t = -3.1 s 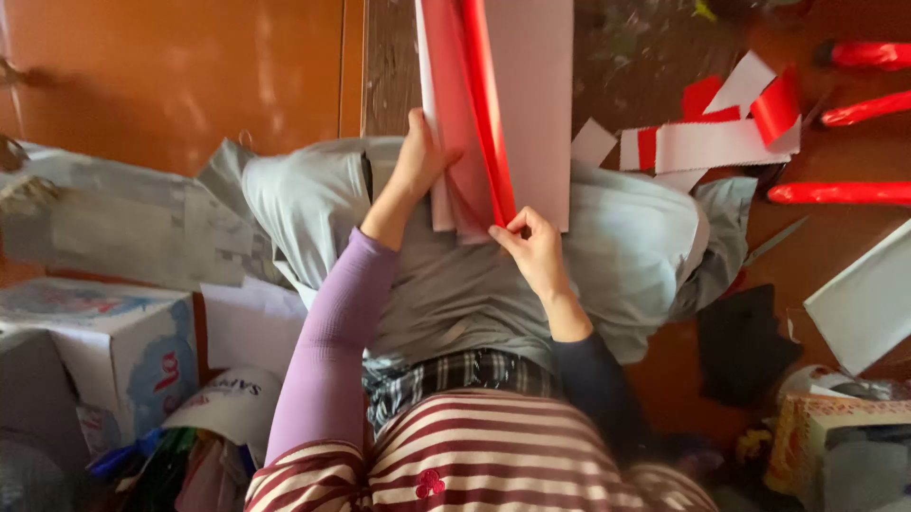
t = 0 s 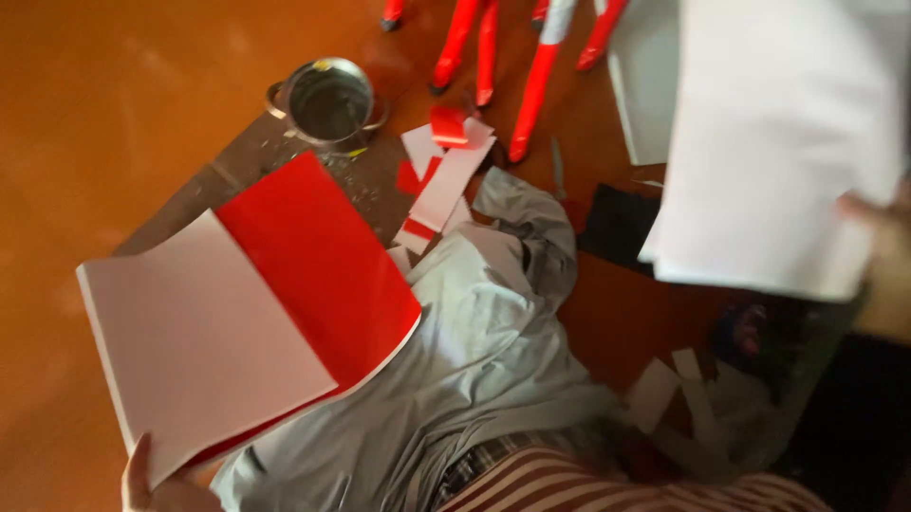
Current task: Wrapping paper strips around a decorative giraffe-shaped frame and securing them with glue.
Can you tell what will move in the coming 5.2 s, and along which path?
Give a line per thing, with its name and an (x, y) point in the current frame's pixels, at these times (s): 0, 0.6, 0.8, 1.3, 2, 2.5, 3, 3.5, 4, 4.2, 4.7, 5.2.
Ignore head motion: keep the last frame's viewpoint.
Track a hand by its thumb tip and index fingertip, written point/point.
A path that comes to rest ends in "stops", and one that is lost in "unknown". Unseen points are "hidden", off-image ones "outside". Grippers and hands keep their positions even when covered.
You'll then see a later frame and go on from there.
red and white paper sheet: (249, 313) (292, 344) (278, 362) (204, 291) (295, 263) (306, 260) (314, 252) (315, 255) (314, 256) (312, 254) (294, 245) (294, 246)
stack of white paper sheets: (776, 149) (678, 178) stops
left hand: (170, 456)/(157, 437) (227, 499)/(199, 466) outside/(234, 496) (369, 380)/(320, 368) (288, 406)/(287, 408) (285, 401)/(289, 408) (301, 392)/(306, 398) (298, 393)/(302, 401) (297, 392)/(303, 401) (303, 392)/(284, 403) (352, 346)/(325, 328) (355, 341)/(326, 327)
right hand: (829, 207)/(841, 185) (431, 404)/(406, 427) (393, 353)/(374, 371) (316, 220)/(305, 225) (436, 230)/(428, 208) (435, 227)/(439, 201) (444, 218)/(445, 190) (450, 221)/(443, 207) (451, 222)/(441, 210) (449, 225)/(438, 211) stops

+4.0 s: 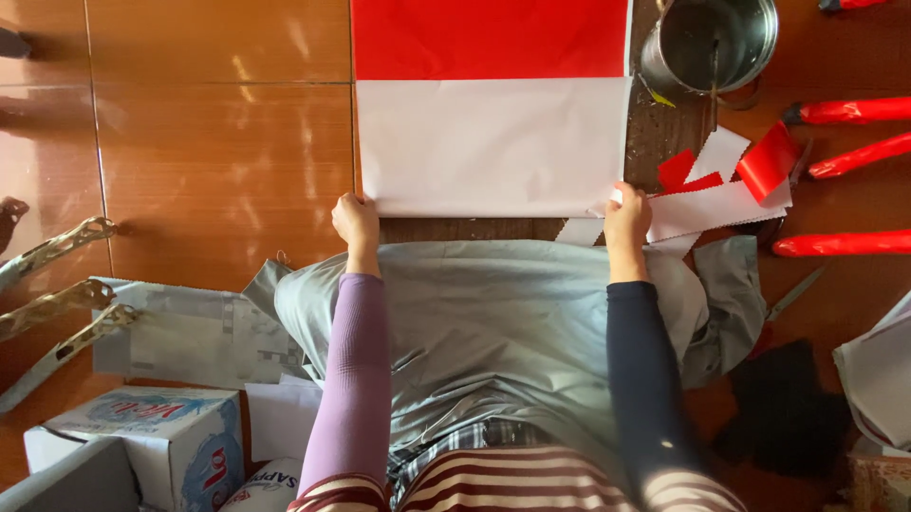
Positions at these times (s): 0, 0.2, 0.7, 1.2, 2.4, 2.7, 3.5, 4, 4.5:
red and white paper sheet: (492, 107) (493, 103) (489, 80) (488, 80) (490, 123) (502, 131) (485, 73) (476, 51) (484, 44)
left hand: (366, 192)/(362, 203) (370, 197)/(348, 190) (444, 206)/(441, 171) (450, 205)/(442, 171) (452, 208)/(447, 164) (407, 209)/(413, 161) (511, 176)/(515, 134) (510, 162)/(510, 121) (512, 162)/(512, 123)
right hand: (614, 198)/(619, 181) (610, 198)/(616, 180) (604, 195)/(613, 175) (605, 195)/(614, 174) (536, 204)/(532, 196) (615, 195)/(617, 194) (590, 196)/(593, 196) outside outside

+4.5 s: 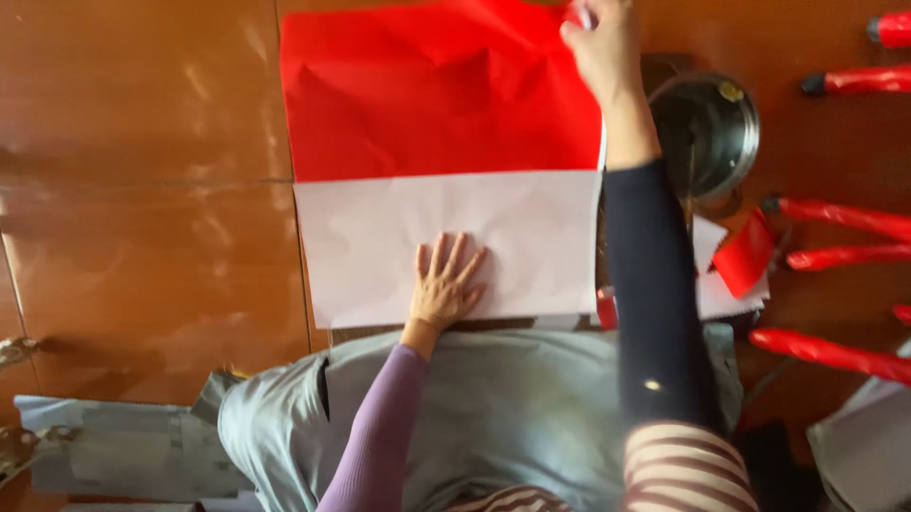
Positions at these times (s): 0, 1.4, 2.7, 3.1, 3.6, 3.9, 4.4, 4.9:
red and white paper sheet: (448, 171) (473, 227) (473, 227) (471, 226) (474, 224) (474, 226) (480, 238) (492, 243)
left hand: (483, 287)/(482, 248) (443, 308)/(446, 293) (474, 196)/(462, 160) (469, 197)/(460, 160) (443, 192)/(432, 158) (397, 189)/(376, 158) (380, 205)/(351, 181) (380, 281)/(359, 264)
right hand: (572, 29)/(580, 26) (594, 265)/(593, 262) (592, 279)/(597, 277) (482, 202)/(480, 173) (574, 177)/(588, 145) (580, 180)/(597, 148) (564, 234)/(569, 212) (507, 291)/(520, 249)

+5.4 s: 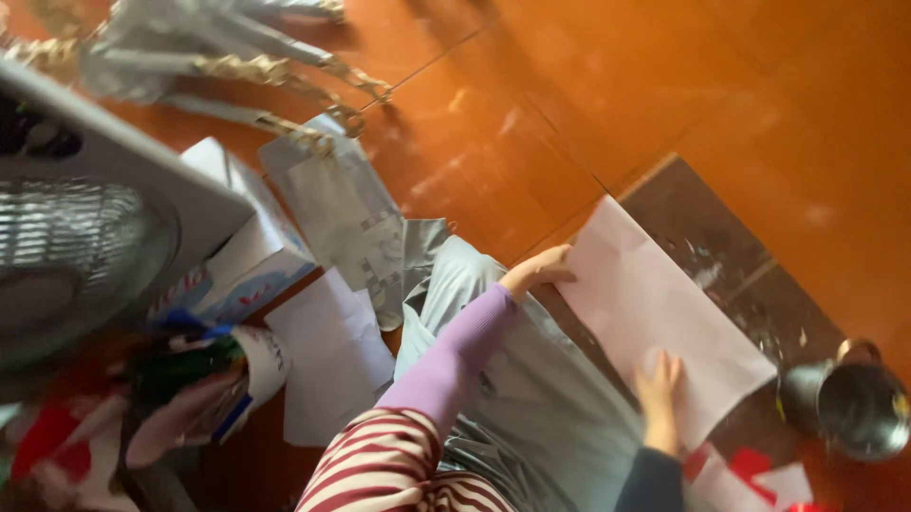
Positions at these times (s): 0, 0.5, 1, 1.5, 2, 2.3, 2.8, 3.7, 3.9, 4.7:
red and white paper sheet: (662, 316) (680, 308) (700, 308) (702, 293) (702, 291) (689, 290) (694, 298) (692, 295) (692, 297) (695, 305)
red-handled scissors: outside outside outside outside outside outside outside (781, 401) stops
left hand: (575, 279)/(578, 263) (600, 262)/(610, 244) (605, 267)/(618, 236) (605, 253)/(621, 220) (600, 255)/(616, 222) (590, 254)/(600, 213) (591, 259)/(607, 222) (603, 260)/(622, 222) (603, 263)/(623, 226) (606, 269)/(623, 230)
right hand: (631, 364)/(663, 346) (646, 339)/(641, 328) (659, 338)/(659, 328) outside outside outside outside outside outside outside

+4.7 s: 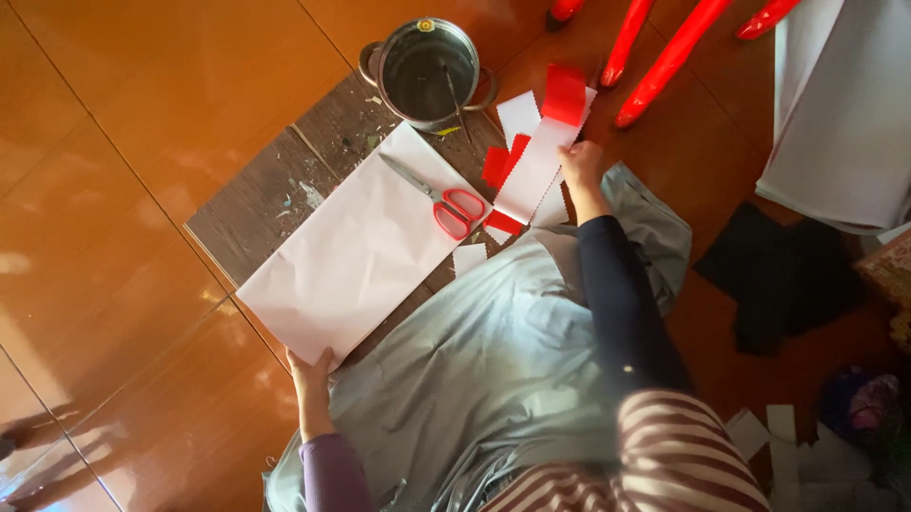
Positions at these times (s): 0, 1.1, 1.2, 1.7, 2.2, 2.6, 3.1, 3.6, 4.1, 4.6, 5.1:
red and white paper sheet: (363, 245) (338, 264) (332, 263) (328, 262) (323, 258) (325, 259) (323, 252) (321, 254) (314, 262) stops
black-handled pinking shears: hidden (600, 148) (606, 150) (417, 384) (368, 383) (362, 379) (363, 371) (347, 358) (339, 358) (334, 349) (328, 328)
white paper strip with red end: (538, 168) (508, 143) stops
curled red paper strip: (565, 95) (492, 39) stops
left hand: (330, 348)/(291, 334) (329, 354)/(293, 341) (326, 353)/(291, 338) (328, 340)/(314, 328) (329, 343)/(311, 332) (333, 341)/(313, 331) (339, 344)/(316, 332) (338, 345)/(315, 329) (323, 343)/(284, 328) stops
right hand: (561, 142)/(566, 154) (605, 174)/(613, 132) (615, 170)/(622, 125) (425, 388)/(426, 386) (357, 388)/(378, 393) (350, 388)/(371, 388) (353, 389)/(369, 383) (341, 375)/(355, 373) (330, 368)/(345, 369) (323, 365)/(341, 363) (317, 344)/(339, 339)

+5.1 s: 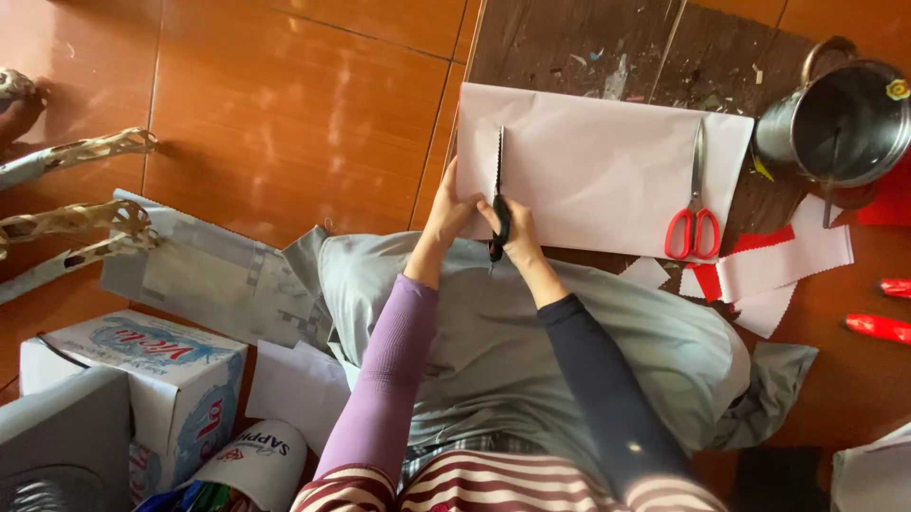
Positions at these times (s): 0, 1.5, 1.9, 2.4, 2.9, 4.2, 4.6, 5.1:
red and white paper sheet: (598, 171) (633, 191) (630, 198) (639, 205) (639, 202) (620, 200) (620, 193) (620, 189)
black-handled pinking shears: (498, 202) (564, 329) (549, 330) (542, 309) (536, 301) (536, 225) (531, 221) (534, 190)
folded white zigzag-edged paper strip: hidden (413, 151) (401, 166) stops
left hand: (482, 196)/(466, 152) (425, 182)/(387, 143) (494, 218)/(486, 219) (524, 239)/(514, 220) (517, 232)/(497, 195) (511, 216)/(488, 173) (509, 207)/(486, 169) (512, 205)/(491, 171)
right hand: (481, 204)/(488, 216) (567, 346)/(567, 301) (546, 333)/(554, 301) (531, 318)/(547, 286) (517, 311)/(539, 272) (530, 235)/(533, 206) (518, 227)/(530, 196) (517, 196)/(536, 166)

